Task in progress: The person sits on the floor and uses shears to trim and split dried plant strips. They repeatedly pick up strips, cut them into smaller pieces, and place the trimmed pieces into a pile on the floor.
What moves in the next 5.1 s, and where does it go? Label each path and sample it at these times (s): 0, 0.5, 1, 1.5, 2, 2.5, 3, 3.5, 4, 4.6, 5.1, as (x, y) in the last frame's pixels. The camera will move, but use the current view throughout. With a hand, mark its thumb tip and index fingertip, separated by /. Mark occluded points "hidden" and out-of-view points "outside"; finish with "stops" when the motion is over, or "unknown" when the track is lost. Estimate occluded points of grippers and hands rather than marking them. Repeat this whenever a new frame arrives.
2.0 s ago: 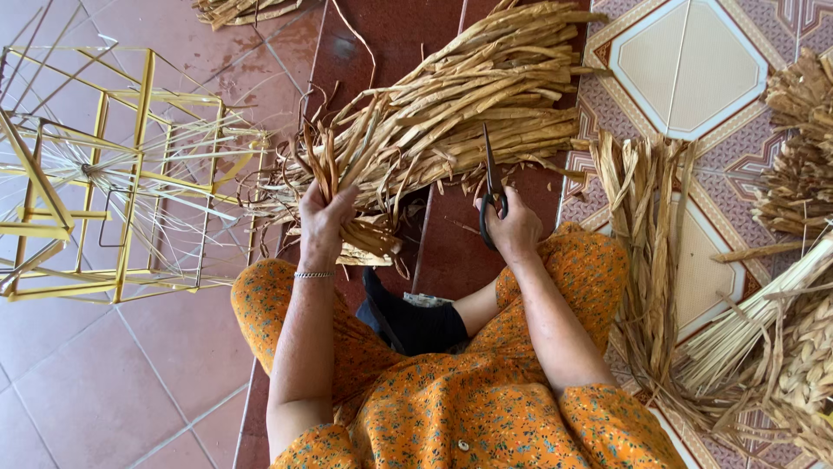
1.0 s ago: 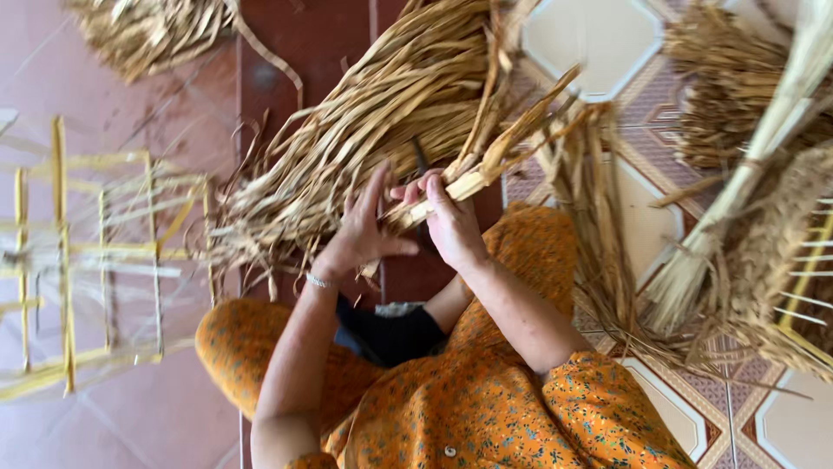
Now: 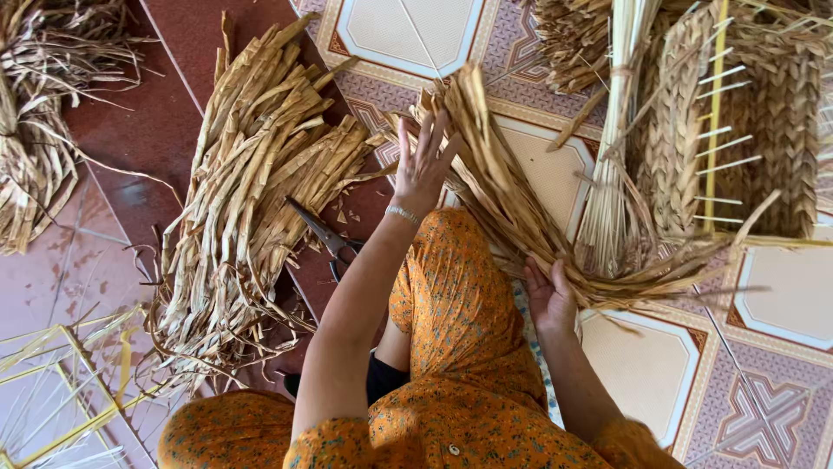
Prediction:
black metal shears: (333, 244) (333, 244) (333, 244) (333, 244) (333, 244) (335, 249) (336, 247) (329, 287) (305, 293) stops
bunch of dried plant strips: (547, 241) (515, 222) hidden hidden hidden hidden hidden hidden hidden hidden hidden
bunch of dried plant strips: hidden hidden (231, 223) (306, 254) (246, 311) (225, 311) (225, 309) (231, 311) stops
left hand: (431, 168)/(458, 131) (290, 248)/(273, 229) (251, 220)/(234, 217) (312, 300)/(294, 291) (226, 288)/(230, 280) (212, 302)/(208, 290) (210, 287)/(211, 278) (209, 282)/(219, 281) (224, 280)/(232, 276) (230, 280)/(238, 278) (210, 283)/(219, 279)
right hand: (562, 261)/(557, 251) (546, 283)/(529, 284) (316, 268)/(316, 270) (291, 242)/(295, 247) (322, 286)/(336, 276) (356, 270)/(352, 248) (328, 260)/(339, 261) (329, 293)/(330, 291) (314, 316)/(308, 281) (307, 317)/(301, 291) (316, 313)/(306, 279)

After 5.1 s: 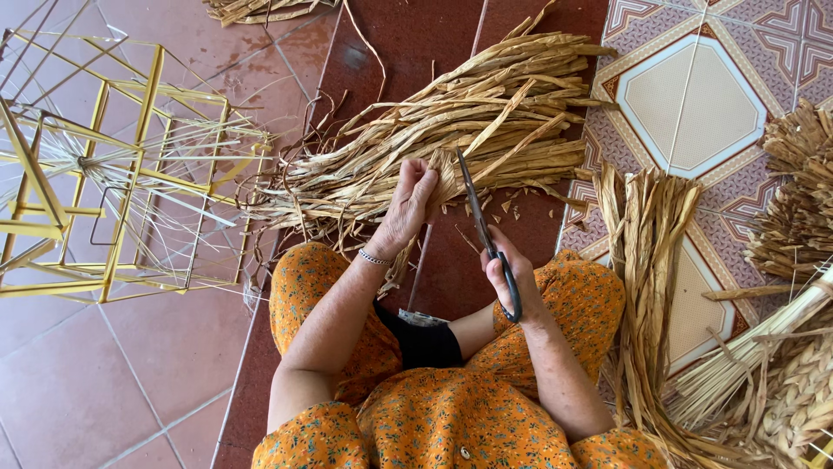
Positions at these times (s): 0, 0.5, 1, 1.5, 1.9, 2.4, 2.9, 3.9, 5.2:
black metal shears: (487, 238) (491, 238) (483, 243) (482, 245) (483, 251) (547, 232) (587, 212) (558, 229) (575, 225)
bunch of dried plant strips: (424, 206) (428, 208) (423, 214) (423, 216) (426, 218) (440, 215) (496, 97) (476, 198) (459, 213)
left hand: (432, 170)/(434, 172) (460, 207)/(443, 170) (446, 181)/(447, 180) (446, 184)/(446, 183) (450, 188)/(453, 191) (466, 185)/(468, 197) (518, 89)/(506, 86) (509, 187)/(508, 187) (488, 207)/(489, 207)
right hand: (493, 264)/(484, 228) (497, 261)/(484, 226) (486, 265)/(483, 228) (481, 266)/(481, 231) (474, 269)/(474, 243) (532, 252)/(512, 238) (538, 240)/(531, 226) (516, 255)/(511, 234) (540, 246)/(524, 225)

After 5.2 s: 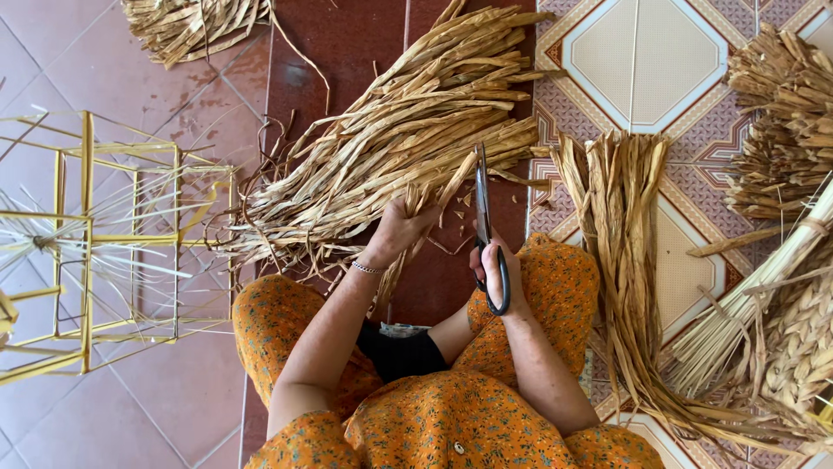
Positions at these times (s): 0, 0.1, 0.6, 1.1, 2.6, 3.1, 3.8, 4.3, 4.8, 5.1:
black metal shears: (484, 232) (482, 234) (470, 242) (465, 243) (477, 234) (469, 248) (502, 228) (499, 228) stops
bunch of dried plant strips: (411, 224) (407, 227) (411, 225) (418, 213) (419, 204) (412, 220) (274, 301) (330, 177) (427, 89) (416, 118)
left hand: (438, 212)/(440, 212) (434, 218)/(436, 217) (433, 197)/(437, 194) (439, 189)/(442, 191) (450, 176)/(449, 173) (443, 190)/(447, 191) (284, 304)/(294, 279) (338, 167)/(333, 138) (438, 102)/(440, 87) (440, 110)/(430, 113)
right hand: (491, 245)/(478, 223) (488, 248)/(475, 224) (467, 261)/(466, 237) (462, 261)/(460, 240) (479, 251)/(473, 222) (465, 264)/(464, 238) (517, 223)/(486, 225) (507, 228)/(485, 224) stops

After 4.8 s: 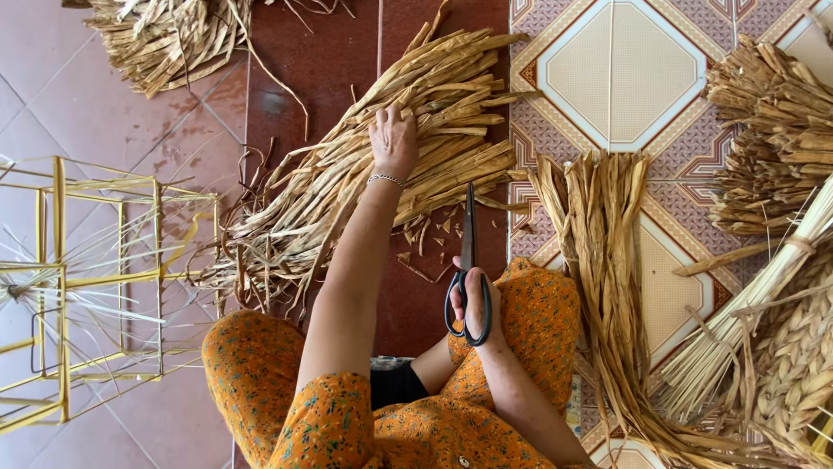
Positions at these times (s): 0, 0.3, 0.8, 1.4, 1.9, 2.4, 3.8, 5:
black metal shears: (469, 267) (470, 274) (427, 287) (383, 305) (349, 375) (353, 378) (448, 316) (483, 259)
bunch of dried plant strips: (398, 128) (387, 160) (365, 314) (368, 308) (352, 303) (356, 301) (275, 332) (397, 282)
left hand: (410, 140)/(411, 125) (410, 151)/(401, 155) (397, 293)/(401, 289) (387, 285)/(388, 272) (372, 272)/(369, 254) (376, 276)/(379, 267) (267, 294)/(278, 294) (407, 281)/(399, 277)
right hand: (476, 272)/(457, 262) (479, 276)/(460, 263) (420, 281)/(440, 241) (394, 298)/(409, 259) (420, 352)/(402, 300) (408, 359)/(406, 302) (488, 283)/(451, 285) (453, 254)/(460, 243)

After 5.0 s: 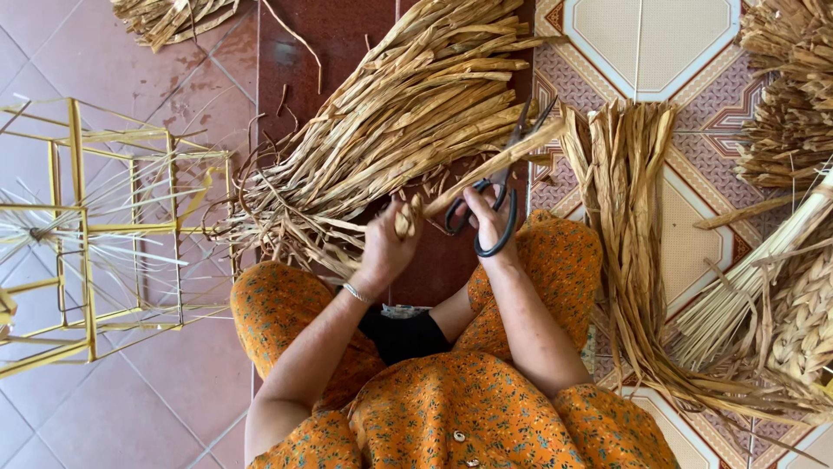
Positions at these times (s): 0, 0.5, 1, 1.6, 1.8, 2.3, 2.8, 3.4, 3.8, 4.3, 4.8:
black metal shears: (500, 181) (422, 220) (387, 247) (389, 250) (391, 252) (401, 222) (420, 185) (356, 224) stops
bunch of dried plant strips: (409, 219) (371, 204) (363, 213) (364, 213) (365, 213) (353, 213) (318, 175) (466, 181) (453, 219) (502, 170) (624, 99)
left hand: (419, 218)/(410, 214) (388, 187)/(386, 174) (378, 189)/(379, 183) (376, 188)/(379, 182) (378, 187)/(381, 183) (361, 185)/(367, 178) (347, 146)/(342, 126) (455, 228)/(445, 204) (351, 205)/(366, 199) (262, 222)/(270, 218) (268, 219)/(264, 236)
right hand: (467, 189)/(474, 180) (420, 238)/(429, 207) (420, 252)/(416, 220) (418, 256)/(418, 224) (420, 254)/(418, 230) (420, 232)/(431, 202) (433, 215)/(452, 177) (503, 156)/(492, 157) (476, 194)/(466, 208) (634, 135)/(610, 155) (783, 92)/(756, 104)

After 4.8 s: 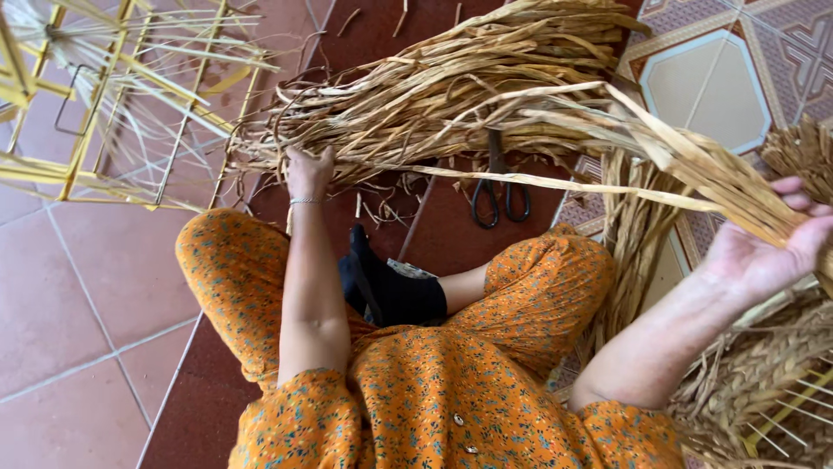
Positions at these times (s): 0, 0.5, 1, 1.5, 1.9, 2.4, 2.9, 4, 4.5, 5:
black metal shears: (497, 169) (497, 169) (497, 169) (497, 169) (497, 169) (510, 158) (545, 169) (514, 178) (515, 160) (499, 155)
bunch of dried plant strips: (696, 169) (709, 208) (570, 256) (444, 158) (361, 100) (401, 137) (396, 146) (411, 157) (407, 162) (397, 156)
left hand: (316, 138)/(299, 154) (524, 266)/(545, 232) (503, 92)/(512, 107) outside (424, 14)/(428, 9) (445, 107)/(444, 124) (435, 112)/(430, 136) (444, 139)/(446, 136) (447, 151)/(445, 136) (438, 140)/(439, 144)
right hand: outside/(810, 218) (822, 247)/(791, 243) (659, 292)/(646, 288) (533, 209)/(514, 203) (407, 256)/(393, 256) (498, 202)/(513, 183) (528, 184)/(531, 172) (499, 212)/(502, 180) (499, 190)/(504, 158) (494, 191)/(484, 156)

